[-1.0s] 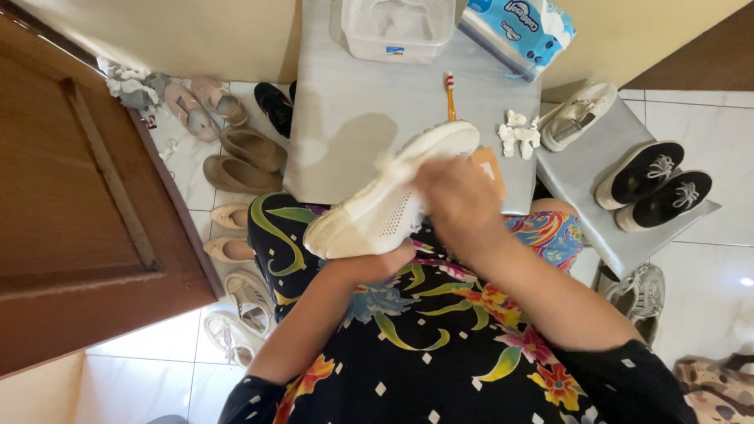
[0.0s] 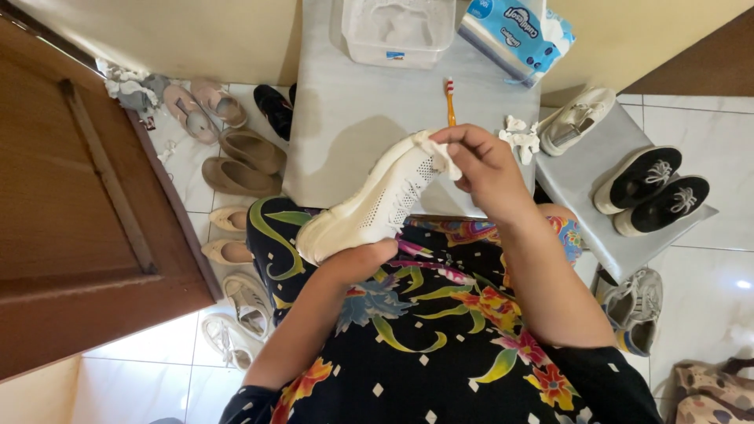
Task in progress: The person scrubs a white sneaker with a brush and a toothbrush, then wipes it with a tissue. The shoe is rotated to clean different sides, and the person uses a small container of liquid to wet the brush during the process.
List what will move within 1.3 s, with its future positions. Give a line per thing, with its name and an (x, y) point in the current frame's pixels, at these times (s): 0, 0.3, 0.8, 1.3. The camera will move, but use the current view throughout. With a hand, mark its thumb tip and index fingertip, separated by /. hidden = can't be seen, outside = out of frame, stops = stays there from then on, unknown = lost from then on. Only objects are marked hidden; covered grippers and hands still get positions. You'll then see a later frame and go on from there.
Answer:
white tissue: (441, 154) (410, 138) (426, 135) (417, 158)
right hand: (449, 146)/(434, 139) (415, 168)/(404, 149) (426, 153)/(422, 139) (431, 165)/(419, 172)

